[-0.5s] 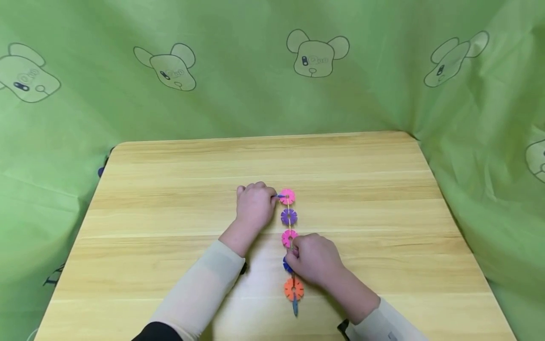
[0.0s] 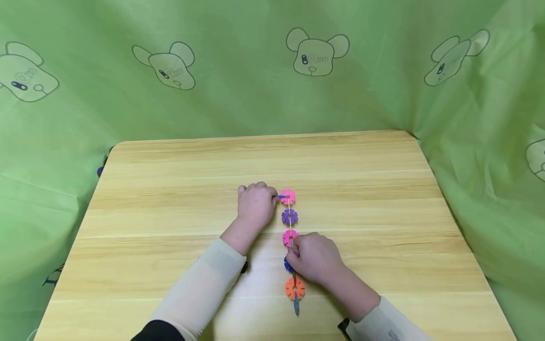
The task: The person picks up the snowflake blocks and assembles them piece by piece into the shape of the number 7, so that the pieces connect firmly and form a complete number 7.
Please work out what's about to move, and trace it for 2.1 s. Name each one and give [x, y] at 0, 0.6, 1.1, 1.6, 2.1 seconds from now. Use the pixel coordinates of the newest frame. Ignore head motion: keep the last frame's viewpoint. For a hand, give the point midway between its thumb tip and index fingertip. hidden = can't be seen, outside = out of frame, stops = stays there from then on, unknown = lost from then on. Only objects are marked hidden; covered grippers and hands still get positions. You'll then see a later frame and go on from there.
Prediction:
left hand: [291, 197] [291, 198] [292, 197] [283, 198] [261, 206]

